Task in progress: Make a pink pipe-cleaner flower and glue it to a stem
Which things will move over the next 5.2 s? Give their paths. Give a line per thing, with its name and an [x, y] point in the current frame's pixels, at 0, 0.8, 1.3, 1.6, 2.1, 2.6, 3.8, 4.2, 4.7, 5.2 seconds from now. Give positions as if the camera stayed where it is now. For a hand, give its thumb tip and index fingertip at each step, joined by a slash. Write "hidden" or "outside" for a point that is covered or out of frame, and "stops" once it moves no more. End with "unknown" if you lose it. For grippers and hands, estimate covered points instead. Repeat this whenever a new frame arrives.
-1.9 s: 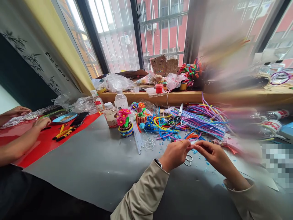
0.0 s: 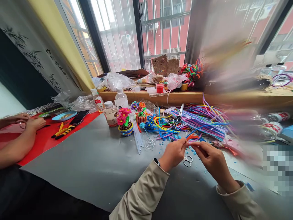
folded pink pipe cleaner: [190, 144] [186, 148] [186, 146] [187, 145] [188, 146] [187, 143] [191, 147] [189, 148] stops
left hand: [188, 143]/[188, 148] [187, 147]/[185, 154] [188, 147]/[188, 148] [188, 146]/[189, 151] [189, 145]/[192, 152] [189, 144]/[189, 143] [190, 147]/[194, 148] [189, 147]/[190, 148] [190, 150]/[189, 150] [190, 151]/[190, 151]
right hand: [195, 148]/[190, 145] [190, 151]/[186, 150] [191, 147]/[188, 147] [192, 147]/[188, 146] [193, 149]/[189, 147] [194, 146]/[189, 143] [194, 149]/[188, 149] [193, 151]/[189, 150] [193, 151]/[189, 152] [193, 152]/[188, 152]

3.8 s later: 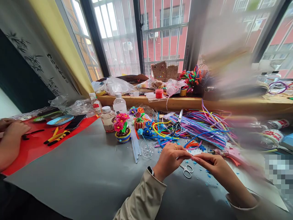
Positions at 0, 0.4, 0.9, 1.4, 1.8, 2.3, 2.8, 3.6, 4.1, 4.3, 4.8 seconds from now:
folded pink pipe cleaner: [191, 157] [189, 158] [190, 160] [189, 160] [190, 161] [189, 160] [189, 160] [190, 150] [186, 146] [188, 148] [193, 162]
left hand: [190, 158]/[194, 158] [189, 157]/[191, 157] [190, 161]/[190, 161] [190, 161]/[190, 161] [189, 160]/[190, 160] [190, 160]/[189, 161] [189, 159]/[190, 161] [187, 150]/[183, 143] [193, 150]/[193, 151] [191, 145]/[192, 148] [202, 168]/[202, 175]
right hand: [194, 159]/[189, 159] [194, 161]/[190, 160] [194, 162]/[189, 162] [194, 162]/[188, 162] [194, 162]/[189, 163] [194, 162]/[189, 162] [194, 162]/[189, 161] [198, 156]/[194, 151] [191, 156]/[188, 159] [190, 156]/[188, 165] [195, 155]/[197, 166]

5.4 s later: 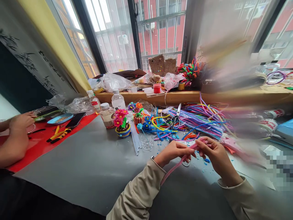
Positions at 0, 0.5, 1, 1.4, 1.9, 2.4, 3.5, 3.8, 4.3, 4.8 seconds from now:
folded pink pipe cleaner: [190, 151] [186, 139] [187, 145] [186, 144] [187, 145] [187, 143] [187, 143] [186, 142] [187, 142] [186, 145]
left hand: [195, 151]/[196, 158] [189, 141]/[190, 141] [188, 142]/[189, 143] [187, 143]/[187, 141] [187, 144]/[188, 141] [187, 144]/[189, 142] [186, 143]/[192, 143] [185, 140]/[187, 138] [186, 142]/[189, 141] [191, 145]/[191, 144]
right hand: [196, 142]/[197, 145] [192, 143]/[190, 144] [190, 145]/[185, 149] [189, 147]/[184, 149] [189, 147]/[188, 146] [187, 148]/[186, 151] [188, 148]/[188, 149] [189, 144]/[184, 147] [190, 145]/[184, 144] [188, 146]/[188, 150]

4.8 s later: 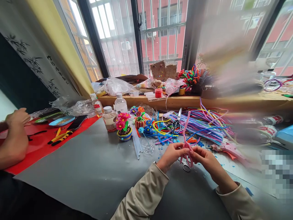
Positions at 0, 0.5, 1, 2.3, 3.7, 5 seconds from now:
folded pink pipe cleaner: [187, 150] [186, 148] [186, 148] [194, 156] [193, 149] [194, 154]
left hand: [192, 149]/[192, 149] [189, 149]/[191, 148] [189, 146]/[189, 147] [200, 160]/[199, 173] [189, 148]/[192, 150] [197, 162]/[195, 165]
right hand: [189, 151]/[189, 154] [188, 152]/[187, 152] [191, 149]/[189, 155] [191, 151]/[189, 156] [200, 144]/[203, 157] [200, 146]/[206, 159]

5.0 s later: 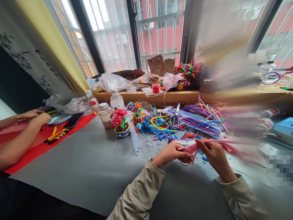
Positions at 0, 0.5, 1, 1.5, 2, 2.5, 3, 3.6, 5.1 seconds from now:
folded pink pipe cleaner: [192, 148] [194, 145] [196, 143] [192, 150] [194, 147] [193, 144] [192, 142] [191, 147] [180, 140]
left hand: [194, 156]/[193, 159] [194, 155]/[190, 158] [179, 141]/[178, 143] [200, 158]/[196, 159] [194, 151]/[196, 160] [190, 148]/[188, 154] [187, 143]/[187, 143] [194, 155]/[192, 151] [177, 147]/[180, 151]
right hand: [198, 141]/[204, 153] [201, 138]/[205, 150] [205, 137]/[210, 149] [191, 145]/[192, 154] [195, 141]/[198, 151] [197, 138]/[201, 149] [199, 138]/[203, 149] [197, 140]/[199, 151] [183, 129]/[184, 142]

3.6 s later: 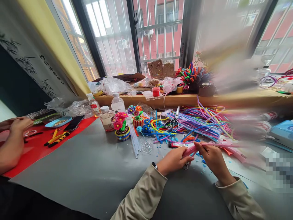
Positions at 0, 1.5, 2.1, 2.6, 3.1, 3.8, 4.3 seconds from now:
folded pink pipe cleaner: [190, 151] [179, 143] [167, 126] [162, 123] [155, 122] [160, 123] [163, 123]
left hand: [194, 159]/[191, 155] [177, 150]/[179, 154] [169, 134]/[169, 140] [164, 131]/[167, 137] [158, 129]/[162, 135] [161, 130]/[165, 138] [164, 131]/[168, 139]
right hand: [196, 143]/[198, 155] [183, 133]/[184, 145] [175, 119]/[170, 127] [162, 122]/[164, 121] [166, 121]/[168, 120] unknown

